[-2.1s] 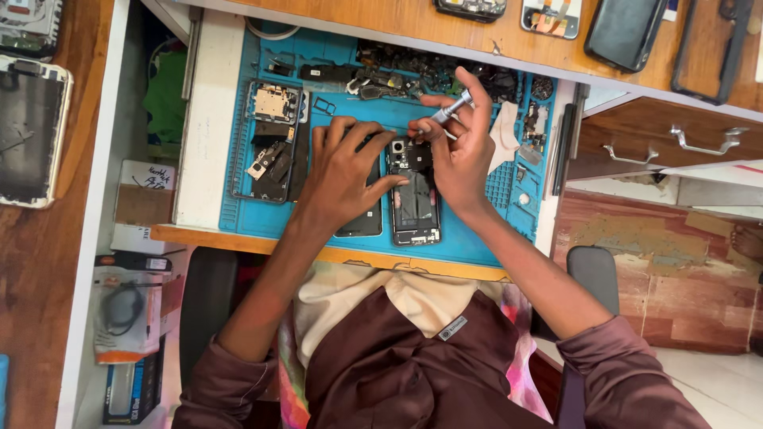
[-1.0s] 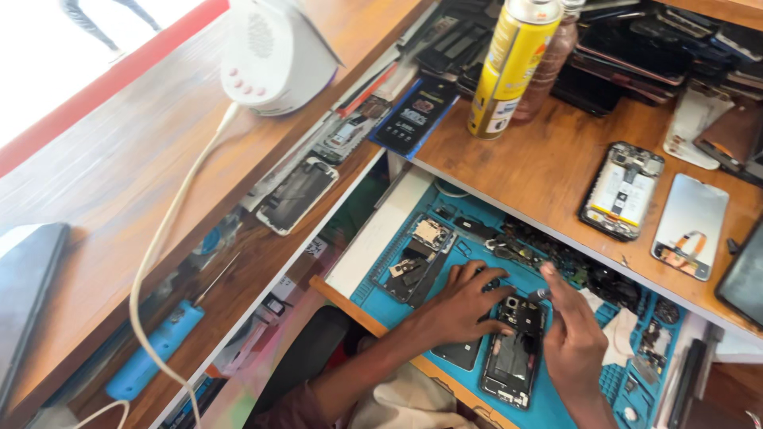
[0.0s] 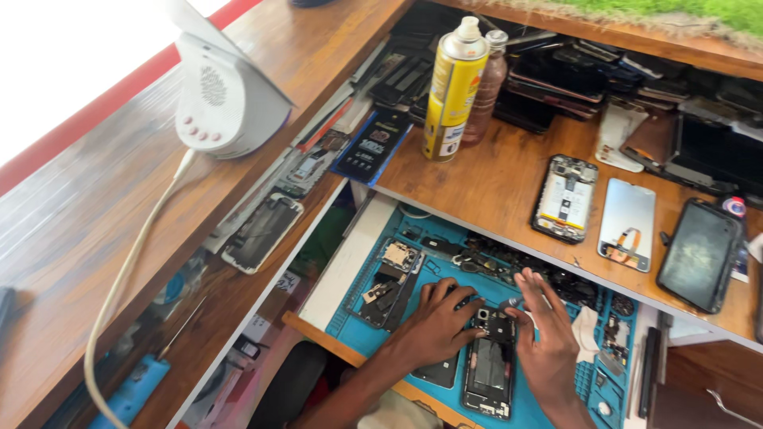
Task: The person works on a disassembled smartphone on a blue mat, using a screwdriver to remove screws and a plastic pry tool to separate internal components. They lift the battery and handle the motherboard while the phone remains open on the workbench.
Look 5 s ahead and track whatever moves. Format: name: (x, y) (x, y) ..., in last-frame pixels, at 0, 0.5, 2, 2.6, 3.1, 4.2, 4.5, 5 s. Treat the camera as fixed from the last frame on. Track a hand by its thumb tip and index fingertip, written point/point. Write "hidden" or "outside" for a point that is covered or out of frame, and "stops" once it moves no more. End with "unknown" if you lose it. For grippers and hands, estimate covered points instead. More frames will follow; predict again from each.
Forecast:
silver precision screwdriver: (509, 304) (510, 307) (514, 307) (515, 300) (523, 301) (518, 284) (505, 286) (514, 293)
opened smartphone body: (490, 362) (492, 364) (500, 362) (498, 359) (502, 356) (504, 344) stops
left hand: (483, 338)/(480, 303) (483, 340)/(484, 310) (488, 336)/(492, 307) (485, 331)/(489, 305) (494, 323)/(492, 308) (474, 327)/(456, 324) (476, 321)/(461, 320) (470, 301)/(455, 302)
right hand: (519, 311)/(519, 277) (531, 319)/(515, 282) (524, 316)/(522, 285) (520, 310)/(521, 281) (513, 310)/(547, 275) (508, 295)/(524, 261) (496, 294)/(505, 270) (512, 300)/(522, 270)

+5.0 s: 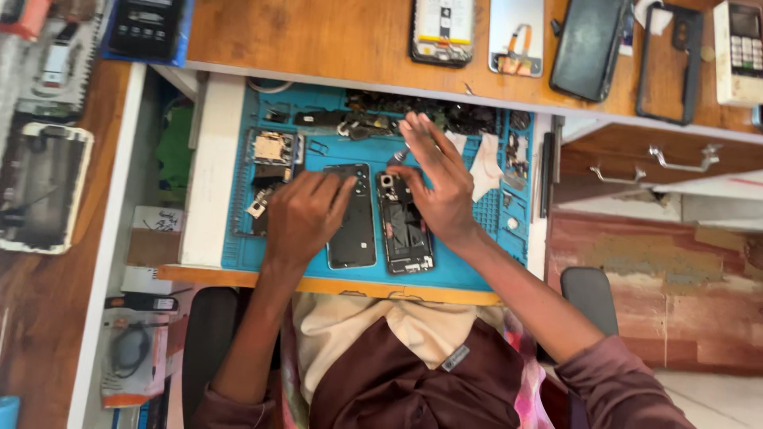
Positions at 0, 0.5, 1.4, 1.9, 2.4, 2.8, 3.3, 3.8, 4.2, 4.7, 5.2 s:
silver precision screwdriver: (399, 156) (388, 158) (391, 158) (392, 157) (401, 160) (419, 140) (388, 154) (355, 175) (357, 177) (388, 156) (386, 160)
left hand: (353, 178)/(336, 185) (355, 183)/(346, 183) (370, 192)/(358, 192) (369, 193)/(358, 191) (372, 191)/(362, 178) (357, 203)/(338, 198) (354, 199)/(338, 199) (362, 196)/(347, 198) (363, 194)/(351, 194) (367, 199)/(349, 203) (369, 200)/(351, 203)
right hand: (399, 164)/(401, 125) (415, 157)/(391, 128) (397, 167)/(389, 136) (392, 170)/(393, 136) (400, 171)/(422, 122) (413, 150)/(438, 104) (381, 165)/(387, 125) (385, 180)/(356, 168) (380, 180)/(357, 171) (412, 152)/(385, 127) (407, 159)/(383, 132)

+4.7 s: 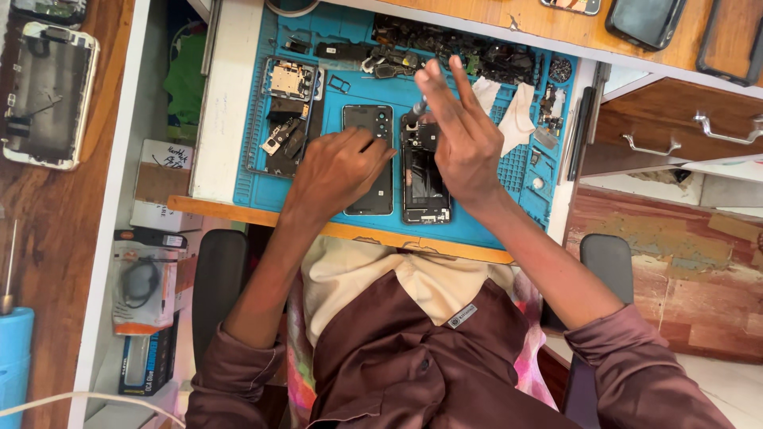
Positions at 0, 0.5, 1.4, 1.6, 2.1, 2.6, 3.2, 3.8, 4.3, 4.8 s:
silver precision screwdriver: (421, 108) (419, 113) (417, 105) (406, 115) (413, 109) (411, 109) (499, 76) (494, 151) (495, 163) (478, 175)
black motherboard cover plate: (421, 148) (421, 148) (421, 148) (421, 148) (421, 148) (421, 148) (421, 148) (421, 148) (442, 156) (437, 143)
left hand: (391, 155)/(372, 157) (394, 156)/(374, 158) (389, 152)/(373, 153) (390, 152)/(371, 155) (391, 151)/(371, 154) (384, 145)/(373, 141) (379, 143)/(362, 144) (379, 157)/(359, 149) (431, 202)/(422, 161) (420, 152)/(422, 133)
right hand: (447, 108)/(424, 73) (440, 115)/(421, 79) (399, 114)/(413, 80) (437, 113)/(401, 88) (423, 105)/(410, 76) (411, 120)/(412, 76) (503, 83)/(545, 36) (497, 150)/(518, 114) (486, 158)/(512, 117) (436, 188)/(452, 153)

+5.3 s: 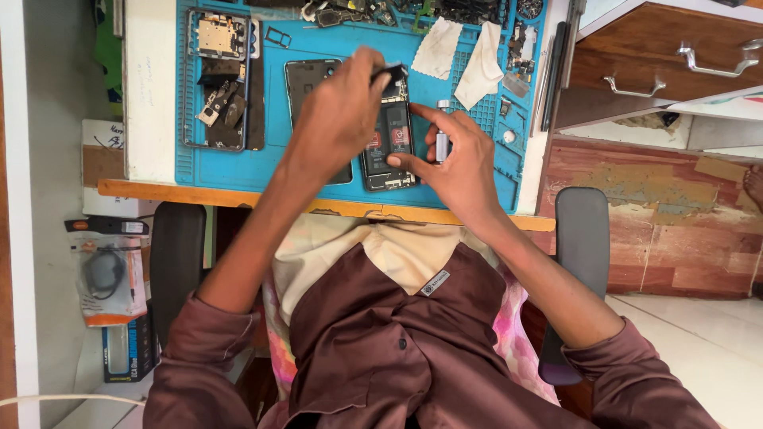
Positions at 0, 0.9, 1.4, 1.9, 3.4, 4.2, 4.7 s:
silver precision screwdriver: (442, 137) (435, 122) (433, 121) (430, 123) (427, 118) (452, 105) (440, 111)
black motherboard cover plate: (387, 79) (386, 27) (279, 63) (284, 75) (312, 92) stops
opened smartphone body: (387, 130) (387, 121) (384, 119) (382, 119) (382, 122) (381, 102) (377, 99)
left hand: (383, 80)/(374, 67) (360, 7)/(360, 5) (269, 57)/(239, 28) (283, 85)/(260, 74) (306, 144)/(298, 113) (387, 176)/(396, 129) (389, 171)/(389, 130)
right hand: (388, 163)/(412, 107) (396, 155)/(392, 112) (393, 154)/(391, 111) (390, 156)/(390, 112) (395, 201)/(394, 107) (440, 118)/(477, 52) (430, 123)/(447, 73)

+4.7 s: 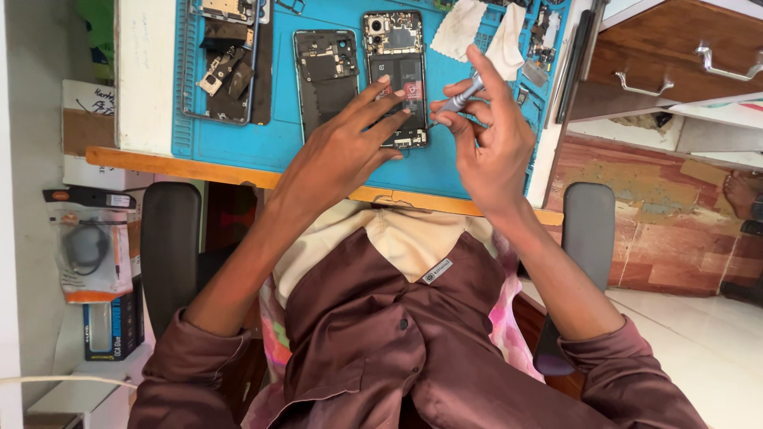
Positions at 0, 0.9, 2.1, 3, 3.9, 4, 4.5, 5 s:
silver precision screwdriver: (461, 98) (443, 114) (442, 119) (463, 114) (439, 125) (431, 124) (441, 129) (441, 125)
left hand: (400, 158)/(403, 115) (390, 153)/(393, 124) (340, 132)/(331, 107) (408, 145)/(401, 132) (336, 143)/(321, 129) (332, 141)/(320, 125) (367, 153)/(360, 143) (385, 165)/(396, 148)
right hand: (448, 110)/(474, 58) (450, 116)/(446, 98) (461, 118)/(443, 92) (466, 118)/(498, 71) (450, 135)/(427, 111) (463, 150)/(419, 116) (474, 124)/(445, 89) (460, 123)/(444, 82)

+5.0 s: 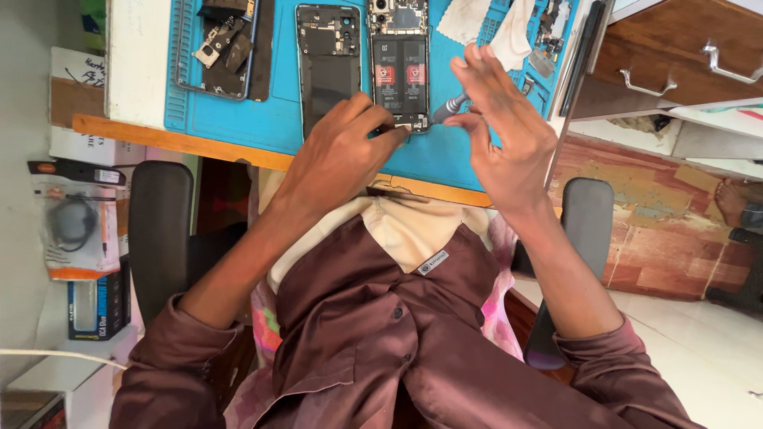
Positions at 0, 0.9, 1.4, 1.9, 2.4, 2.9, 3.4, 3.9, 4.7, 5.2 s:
silver precision screwdriver: (449, 108) (445, 117) (448, 114) (448, 113) (450, 116) (439, 115) (459, 94) (466, 85) stops
left hand: (388, 149)/(400, 133) (380, 153)/(396, 130) (381, 151)/(395, 130) (380, 151)/(394, 130) (384, 149)/(395, 131) (403, 154)/(394, 129) (401, 145)/(397, 133) (415, 131)/(417, 123) (419, 130)/(418, 113) (390, 119)/(388, 102)
right hand: (469, 108)/(457, 63) (462, 114)/(448, 97) (465, 100)/(445, 80) (477, 98)/(451, 77) (493, 104)/(445, 83) (436, 125)/(461, 74) (466, 99)/(480, 51) (464, 95)/(490, 45) (459, 93)/(491, 44) (466, 91)/(492, 41)

